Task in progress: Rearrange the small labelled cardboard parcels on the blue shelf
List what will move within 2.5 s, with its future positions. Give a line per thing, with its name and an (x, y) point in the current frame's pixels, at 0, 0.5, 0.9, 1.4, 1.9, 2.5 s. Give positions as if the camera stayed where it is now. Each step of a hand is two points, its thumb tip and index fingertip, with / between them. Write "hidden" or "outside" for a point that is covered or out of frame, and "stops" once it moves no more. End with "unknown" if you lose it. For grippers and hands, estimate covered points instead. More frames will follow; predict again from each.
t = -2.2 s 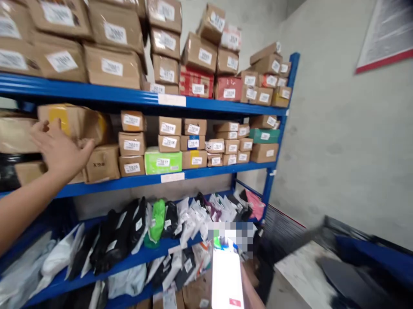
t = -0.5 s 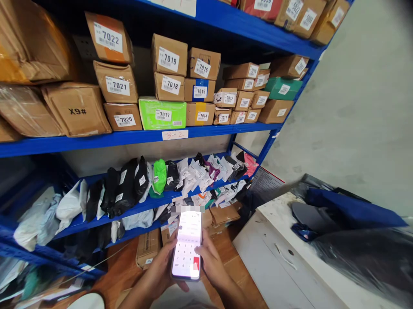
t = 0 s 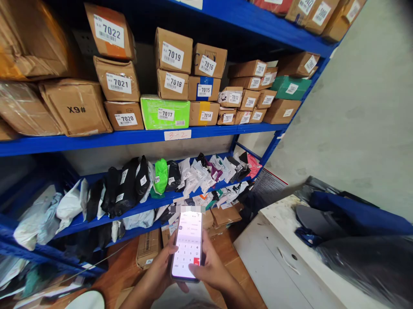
left hand: (181, 245)/(178, 227) (174, 262)/(180, 222) (173, 257)/(180, 218) (178, 259)/(179, 221) (176, 252)/(180, 220) (170, 265)/(178, 220)
right hand: (187, 263)/(190, 228) (195, 249)/(190, 225) (193, 233)/(191, 222) (189, 229)/(188, 223) (192, 239)/(191, 222) (194, 251)/(189, 223)

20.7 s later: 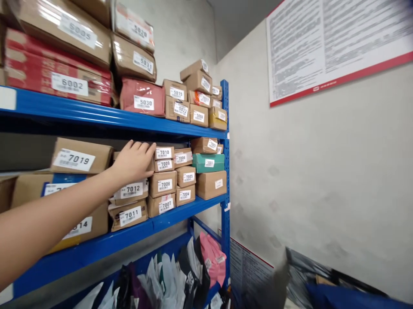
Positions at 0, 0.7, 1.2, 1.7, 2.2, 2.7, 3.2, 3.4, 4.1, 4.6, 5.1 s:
cardboard parcel labelled 7019: (81, 157) (81, 157) (81, 157) (81, 157) (81, 157) (81, 157) (81, 157) (81, 157) (81, 157) (91, 156) (125, 160)
cardboard parcel labelled 7016: (134, 160) (136, 161) (137, 163) (139, 163) (141, 162) (135, 163) (140, 152) (140, 152) (159, 161) (144, 162) (144, 162)
small cardboard parcel labelled 7010: (164, 152) (164, 152) (164, 152) (162, 148) (183, 143) stops
small cardboard parcel labelled 7009: (164, 165) (164, 165) (164, 165) (164, 165) (164, 165) (163, 164) (159, 164) (169, 162) (191, 151) (158, 144) (147, 141)
left hand: (151, 168)/(153, 143) (140, 180)/(147, 154) (141, 175)/(146, 152) (142, 175)/(146, 152) (142, 169)/(144, 152) (150, 171)/(146, 154) (152, 158)/(142, 143) (151, 159)/(142, 144) (175, 173)/(171, 155) (116, 178)/(110, 147) (127, 174)/(130, 150)
right hand: (232, 270)/(228, 258) (174, 149)/(180, 149) (173, 149)/(183, 148) (169, 155)/(162, 141) (183, 149)/(187, 137) (162, 163)/(166, 151) (155, 167)/(162, 159) (168, 165)/(173, 158) (201, 159)/(210, 154) (156, 146)/(163, 137) (145, 164)/(149, 157)

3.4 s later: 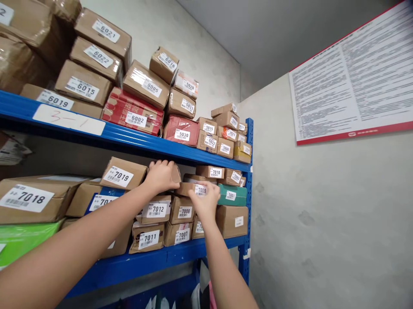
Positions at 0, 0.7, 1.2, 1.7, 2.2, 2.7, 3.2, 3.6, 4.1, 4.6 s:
cardboard parcel labelled 7019: (123, 173) (123, 173) (134, 173) (156, 180) (154, 182) (153, 179) (155, 178) (159, 175) (154, 185) (150, 207)
cardboard parcel labelled 7016: (169, 174) (183, 185) (175, 187) (177, 188) (170, 188) (160, 191) stops
small cardboard parcel labelled 7009: (195, 190) (222, 184) (191, 172) (185, 170) stops
patterned cardboard parcel labelled 7012: (154, 209) (154, 209) (154, 209) (154, 209) (154, 209) (154, 209) (154, 209) (157, 207) (126, 293) (68, 293)
left hand: (178, 183)/(172, 167) (196, 200)/(194, 181) (150, 198)/(151, 169) (157, 194)/(163, 172) (157, 194)/(157, 168) (68, 201)/(53, 178) (125, 222)/(139, 210) (150, 222)/(165, 202) outside/(133, 284) outside/(56, 251)
right hand: (193, 192)/(199, 185) (230, 193)/(238, 189) (185, 171)/(192, 164) (174, 188)/(178, 181) (168, 192)/(172, 184) (142, 180)/(153, 171) (153, 174)/(161, 166) (165, 171)/(174, 165) (154, 182)/(162, 173) (143, 208)/(154, 195)

